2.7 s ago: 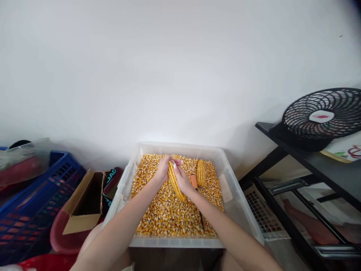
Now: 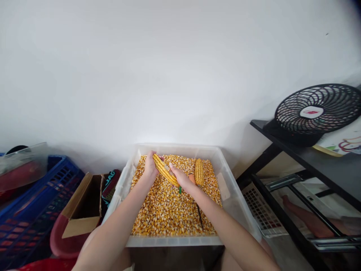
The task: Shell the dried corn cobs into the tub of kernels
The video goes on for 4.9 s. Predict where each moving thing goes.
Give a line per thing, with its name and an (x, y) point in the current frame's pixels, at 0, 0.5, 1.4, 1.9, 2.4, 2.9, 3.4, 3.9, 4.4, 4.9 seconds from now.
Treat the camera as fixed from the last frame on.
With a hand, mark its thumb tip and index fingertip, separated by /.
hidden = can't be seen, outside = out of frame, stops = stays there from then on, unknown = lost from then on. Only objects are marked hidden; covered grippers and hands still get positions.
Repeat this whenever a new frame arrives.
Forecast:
partly shelled yellow corn cob: (166, 171) (160, 167) (158, 167) (174, 178) (174, 179) (176, 181) stops
left hand: (156, 152)/(156, 155) (150, 149)/(150, 152) (146, 150)/(147, 152) (171, 154)/(173, 158) (169, 157)/(174, 160) (174, 159)/(176, 161) (173, 159)/(173, 161) (176, 159)/(177, 164) (176, 159)/(179, 160) (175, 159)/(180, 157)
right hand: (170, 166)/(164, 172) (166, 172)/(164, 170) (168, 171)/(165, 173) (169, 167)/(167, 164) (173, 167)/(167, 173) (173, 166)/(170, 168) (175, 166)/(169, 167) (177, 163)/(171, 170) (177, 163)/(171, 164) (180, 162)/(173, 161)

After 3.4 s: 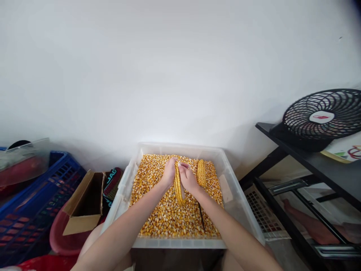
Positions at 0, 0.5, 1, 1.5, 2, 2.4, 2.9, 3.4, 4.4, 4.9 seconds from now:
partly shelled yellow corn cob: (179, 184) (180, 184) (178, 184) (178, 184) (179, 187) (185, 185) (177, 179) (176, 180) (171, 172) (169, 172)
left hand: (177, 159)/(177, 161) (180, 159)/(180, 164) (180, 159)/(183, 160) (179, 160)/(184, 158) (176, 158)/(182, 166) (185, 161)/(185, 162) (172, 153)/(174, 160) (173, 154)/(174, 159) (164, 149)/(170, 157) (162, 151)/(164, 155)
right hand: (179, 166)/(172, 167) (181, 164)/(174, 170) (181, 163)/(175, 164) (184, 162)/(176, 162) (179, 165)/(173, 164) (187, 160)/(182, 160) (174, 166)/(171, 167) (174, 167)/(169, 169) unknown

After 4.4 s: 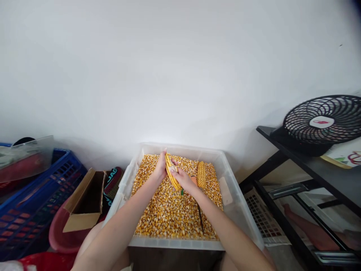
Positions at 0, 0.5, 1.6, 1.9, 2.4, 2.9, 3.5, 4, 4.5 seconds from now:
partly shelled yellow corn cob: (171, 172) (170, 172) (167, 170) (163, 166) (163, 166) (171, 173) (178, 178) (178, 182) (179, 184)
left hand: (165, 150)/(171, 157) (163, 152)/(165, 156) (159, 148)/(162, 153) (154, 148)/(158, 152) (153, 148)/(156, 152) (165, 151)/(169, 155) (174, 155)/(177, 158) unknown

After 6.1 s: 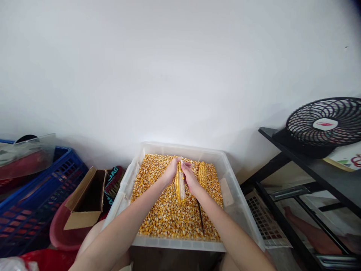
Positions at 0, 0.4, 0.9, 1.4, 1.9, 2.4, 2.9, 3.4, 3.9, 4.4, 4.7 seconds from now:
partly shelled yellow corn cob: (180, 182) (184, 185) (181, 184) (183, 181) (180, 184) (181, 188) (182, 188) (185, 186) (192, 184) (189, 180) (187, 181)
left hand: (181, 158)/(189, 165) (185, 163)/(188, 167) (177, 158)/(180, 164) (178, 160)/(180, 165) (179, 160)/(183, 165) (178, 163)/(181, 169) (179, 163)/(183, 168) (184, 164)/(182, 168) (183, 168)/(180, 176) (180, 164)/(177, 172) (177, 162)/(174, 171)
right hand: (181, 164)/(176, 164) (187, 162)/(178, 165) (178, 166)/(174, 164) (183, 163)/(178, 169) (180, 167)/(178, 164) (180, 168)/(176, 167) (182, 165)/(173, 168) (185, 163)/(177, 166) (185, 163)/(178, 168) (183, 168)/(179, 170) (179, 172)/(177, 168)

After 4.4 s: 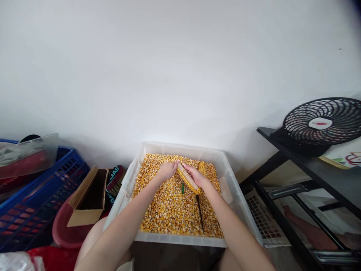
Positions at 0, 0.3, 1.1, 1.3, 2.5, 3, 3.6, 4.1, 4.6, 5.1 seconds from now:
partly shelled yellow corn cob: (188, 179) (187, 180) (181, 175) (182, 176) (178, 173) (178, 169) (168, 167) stops
left hand: (180, 163)/(177, 172) (177, 161)/(174, 170) (171, 158)/(169, 165) (171, 158)/(169, 166) (179, 156)/(176, 161) (173, 150)/(180, 157) (163, 149)/(165, 155) (163, 152)/(166, 156) (164, 151)/(168, 157) (161, 150)/(168, 157)
right hand: (183, 167)/(179, 169) (179, 171)/(177, 167) (178, 169)/(176, 170) (179, 167)/(176, 172) (179, 166)/(176, 168) (184, 161)/(186, 170) (170, 171)/(168, 178) (171, 171)/(169, 181) (170, 173)/(168, 180) (169, 174)/(164, 175)

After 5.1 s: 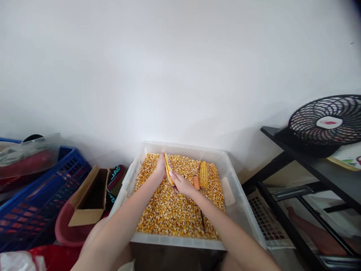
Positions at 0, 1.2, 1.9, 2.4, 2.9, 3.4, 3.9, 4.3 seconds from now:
left hand: (162, 149)/(169, 157) (170, 148)/(171, 159) (168, 148)/(171, 157) (163, 146)/(167, 153) (163, 146)/(165, 152) (162, 146)/(163, 153) (161, 146)/(163, 153) (165, 146)/(166, 152)
right hand: (169, 174)/(164, 175) (167, 181)/(166, 179) (165, 183)/(167, 180) (168, 183)/(167, 178) (165, 184)/(166, 177) (164, 183)/(166, 177) (165, 179)/(167, 177) (167, 179)/(169, 179)

